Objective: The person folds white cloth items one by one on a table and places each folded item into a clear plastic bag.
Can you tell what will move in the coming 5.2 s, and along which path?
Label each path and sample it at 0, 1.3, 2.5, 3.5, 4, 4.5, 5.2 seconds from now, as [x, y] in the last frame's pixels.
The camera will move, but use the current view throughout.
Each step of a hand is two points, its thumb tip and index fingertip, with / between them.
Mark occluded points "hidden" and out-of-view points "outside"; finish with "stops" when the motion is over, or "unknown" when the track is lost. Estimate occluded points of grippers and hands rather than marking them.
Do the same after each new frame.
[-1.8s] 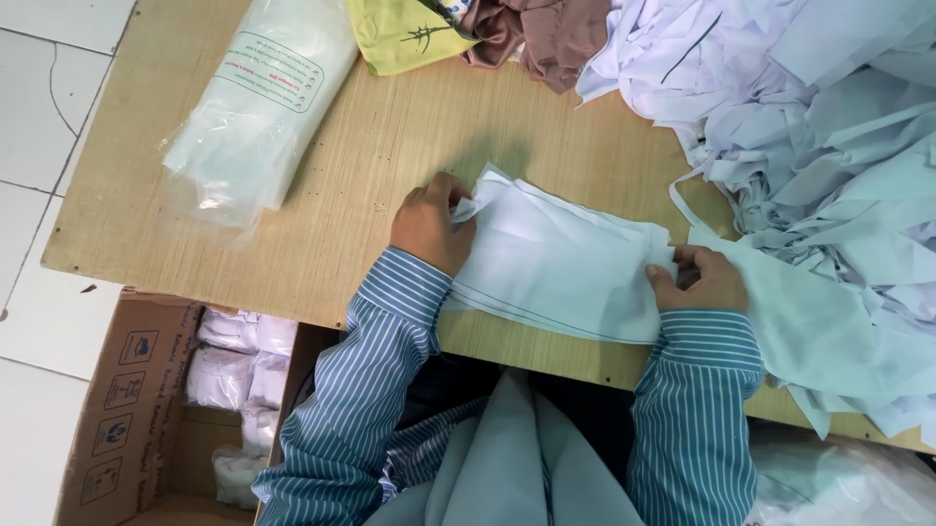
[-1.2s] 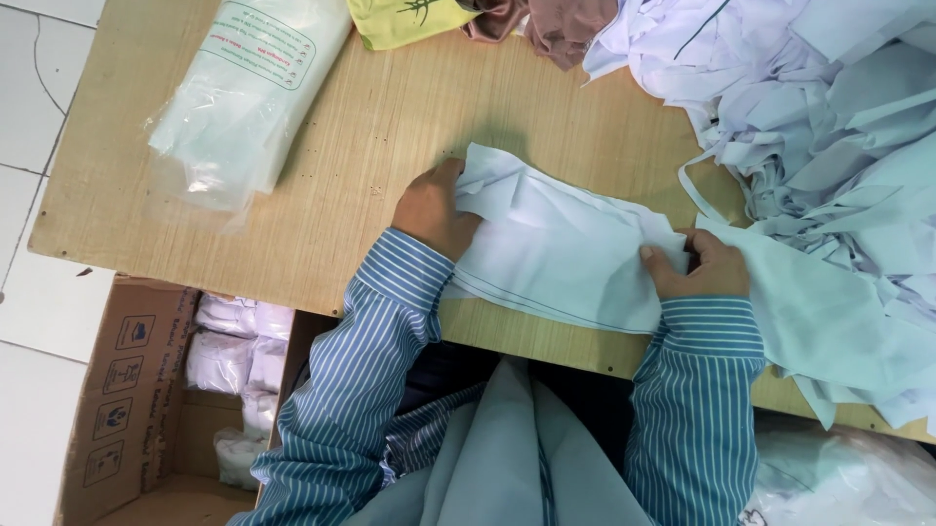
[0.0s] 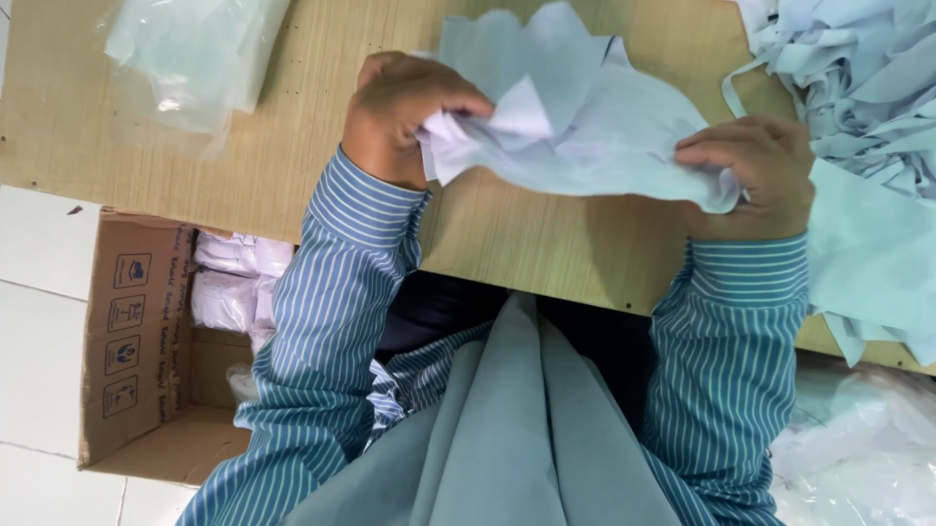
stack of white cloth pieces: [578, 117] [551, 145] [552, 157] [567, 161] stops
left hand: [490, 127]/[484, 115] [470, 212]/[461, 216] [483, 211]/[457, 214] [480, 210]/[459, 214] [482, 211]/[460, 213] [467, 213]/[458, 206] [448, 194]/[450, 192]
right hand: [670, 194]/[681, 152] [606, 161]/[600, 107] [733, 145]/[757, 113] [665, 202]/[681, 193] [610, 155]/[624, 112] [670, 159]/[696, 135] [650, 227]/[652, 225]

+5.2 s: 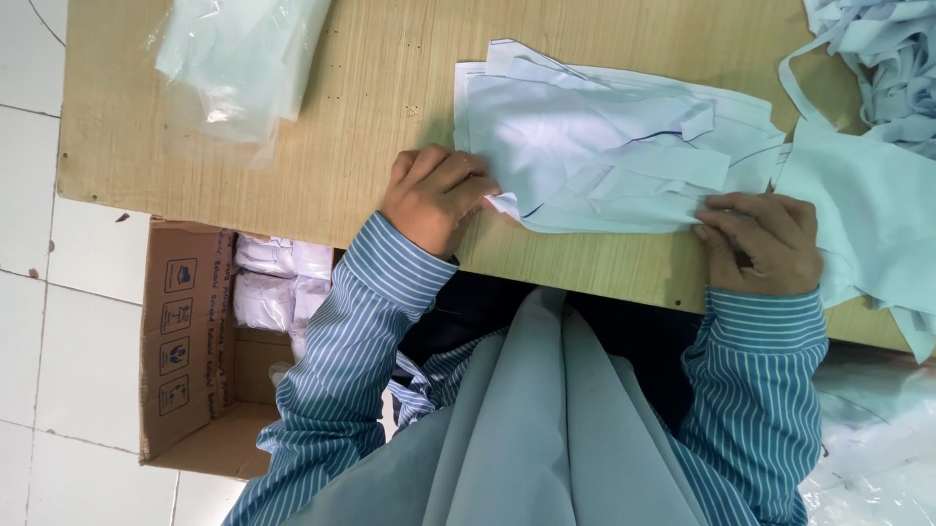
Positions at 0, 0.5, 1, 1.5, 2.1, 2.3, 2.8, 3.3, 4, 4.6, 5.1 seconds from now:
stack of white cloth pieces: [614, 149] [605, 170] [609, 153] [614, 138] [625, 132] [615, 136] [615, 137] [616, 135] [622, 137] [619, 138] [619, 110]
left hand: [490, 189]/[492, 187] [495, 219]/[488, 206] [483, 152]/[483, 137] [489, 103]/[485, 98] [495, 100]/[486, 68] [579, 183]/[584, 142] [508, 171]/[541, 125] [516, 147]/[535, 132] [505, 141]/[539, 136] [509, 73]/[527, 80] outside
right hand: [701, 216]/[703, 213] [715, 220]/[718, 222] [732, 195]/[733, 190] [726, 133]/[741, 142] [639, 197]/[655, 157] [633, 202]/[651, 158] [656, 207]/[696, 157] [676, 193]/[712, 157] [713, 180]/[809, 127] [693, 198]/[717, 178] [640, 231]/[658, 235]

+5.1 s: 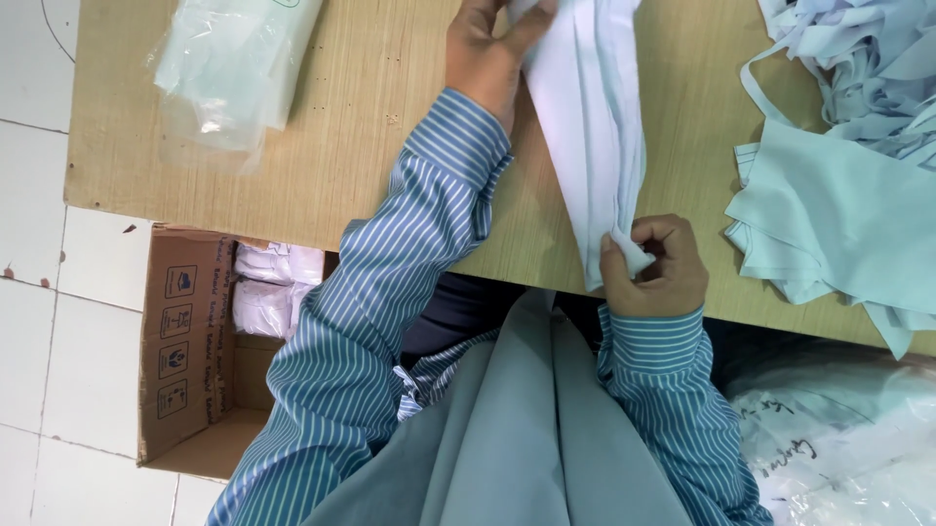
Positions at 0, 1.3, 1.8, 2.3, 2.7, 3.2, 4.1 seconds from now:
stack of white cloth pieces: [589, 124] [598, 142] [604, 145] [609, 151] [604, 156] [606, 159] [604, 150]
left hand: [553, 5]/outside [555, 250]/[534, 228] [561, 242]/[559, 236] [570, 325]/[564, 246] [545, 286]/[559, 258] [579, 296]/[576, 261] [586, 241]/[552, 223]
right hand: [615, 238]/[632, 242] [593, 292]/[592, 244] [589, 293]/[584, 267] [581, 286]/[581, 280] [552, 302]/[564, 263] [570, 287]/[571, 262] [601, 194]/[602, 195]

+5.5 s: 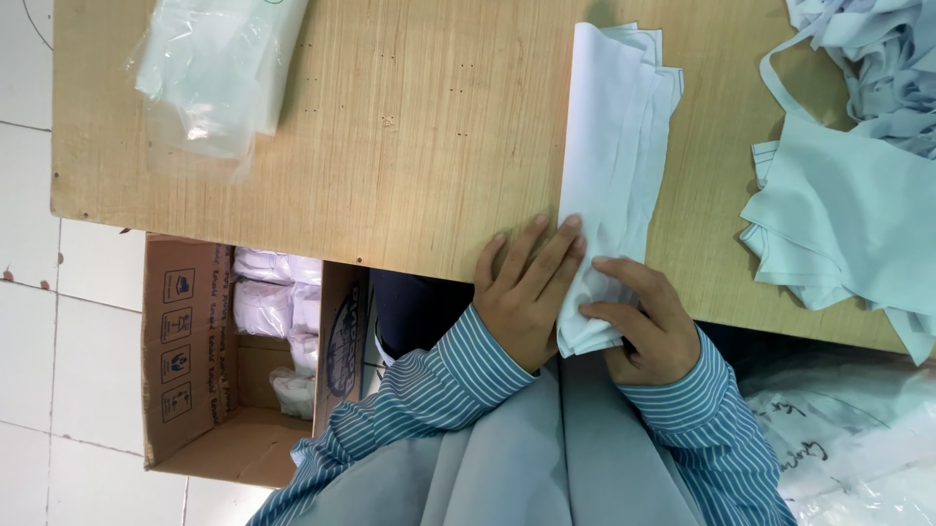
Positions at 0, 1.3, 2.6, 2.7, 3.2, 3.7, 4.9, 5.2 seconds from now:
stack of white cloth pieces: [614, 187] [616, 155] [614, 144] [612, 145] [608, 201] [618, 182] [616, 183] [613, 176]
left hand: [583, 289]/[583, 237] [572, 227]/[556, 207] [570, 237]/[590, 198] [578, 238]/[591, 199] [574, 286]/[575, 244] [585, 229]/[561, 199] [583, 212]/[561, 191] [580, 195]/[558, 180]
right hand: [591, 305]/[584, 305] [648, 190]/[654, 210] [610, 252]/[594, 204] [610, 248]/[593, 204] [595, 285]/[599, 254] [640, 225]/[642, 231] [632, 211]/[673, 188] [602, 233]/[618, 205]

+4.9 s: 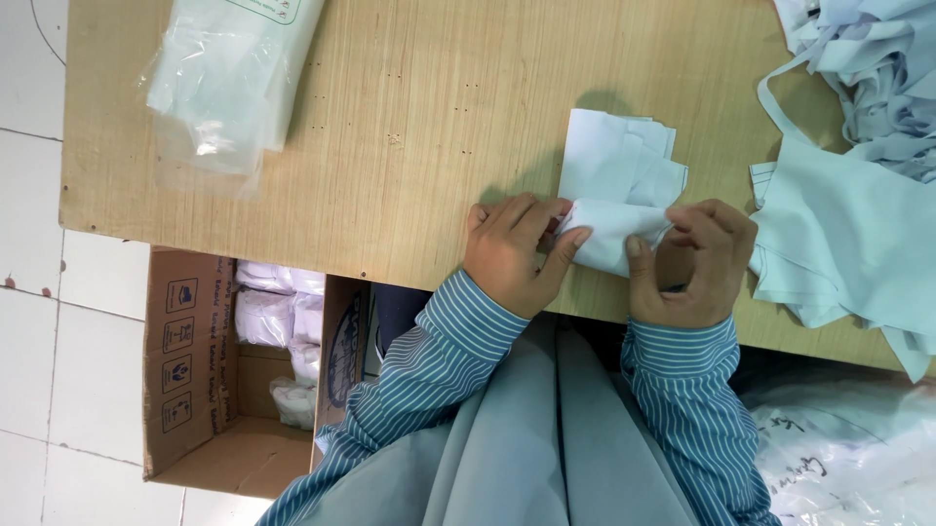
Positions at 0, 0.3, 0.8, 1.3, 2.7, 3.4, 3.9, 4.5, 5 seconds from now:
stack of white cloth pieces: [620, 202] [617, 194] [618, 197] [616, 196] [594, 249] [624, 263] [628, 268] [630, 298] [565, 264]
left hand: [587, 230]/[566, 208] [584, 213]/[563, 197] [585, 211]/[563, 194] [591, 217]/[569, 194] [584, 212]/[593, 186] [627, 318]/[620, 228] [643, 295]/[635, 243] [629, 318]/[646, 256] [524, 257]/[488, 191]
right hand: [636, 229]/[676, 208] [606, 250]/[622, 223] [597, 254]/[622, 223] [579, 239]/[613, 191] [550, 295]/[584, 263] [626, 289]/[664, 229] [642, 275]/[657, 246] [642, 313]/[629, 225] [576, 255]/[571, 206]

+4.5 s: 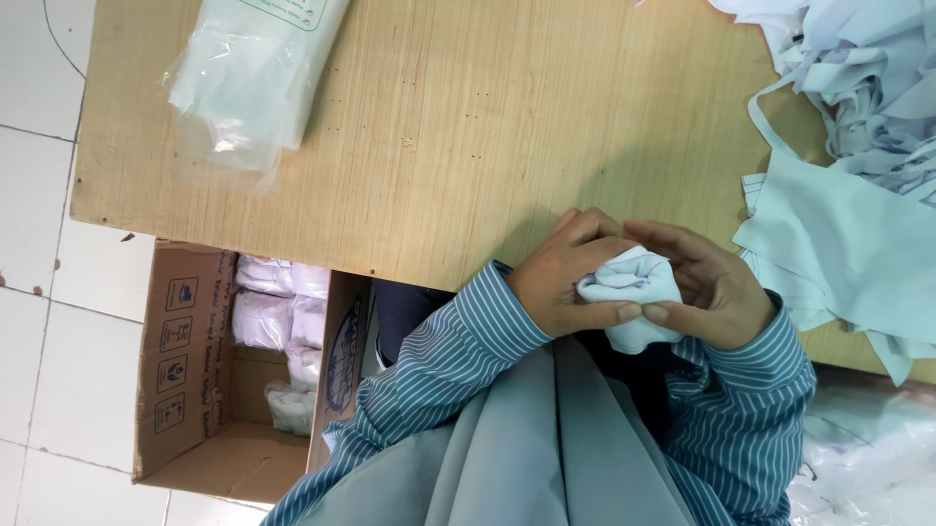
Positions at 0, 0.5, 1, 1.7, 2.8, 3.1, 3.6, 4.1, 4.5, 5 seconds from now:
stack of white cloth pieces: [632, 295] [570, 263] [496, 252] [489, 251] [362, 246] [356, 251] [374, 241] [382, 269] [409, 280] [537, 264]
clear plastic bag: hidden hidden hidden [220, 145] [261, 160] [254, 167] [263, 149] [277, 177] [302, 201] [453, 162]
left hand: [633, 311]/[648, 255] [534, 252]/[500, 189] [256, 199]/[253, 179] [247, 164]/[216, 151] [296, 232]/[260, 221] [295, 228]/[267, 218] [327, 226]/[218, 189] [351, 185]/[302, 130] [382, 162]/[312, 83] [452, 314]/[420, 255]
right hand: [643, 310]/[631, 228] [581, 254]/[575, 209] [504, 235]/[507, 194] [493, 235]/[500, 196] [350, 242]/[318, 196] [349, 250]/[305, 201] [375, 235]/[363, 190] [398, 285]/[386, 252] [414, 297]/[406, 261] [539, 268]/[539, 230]

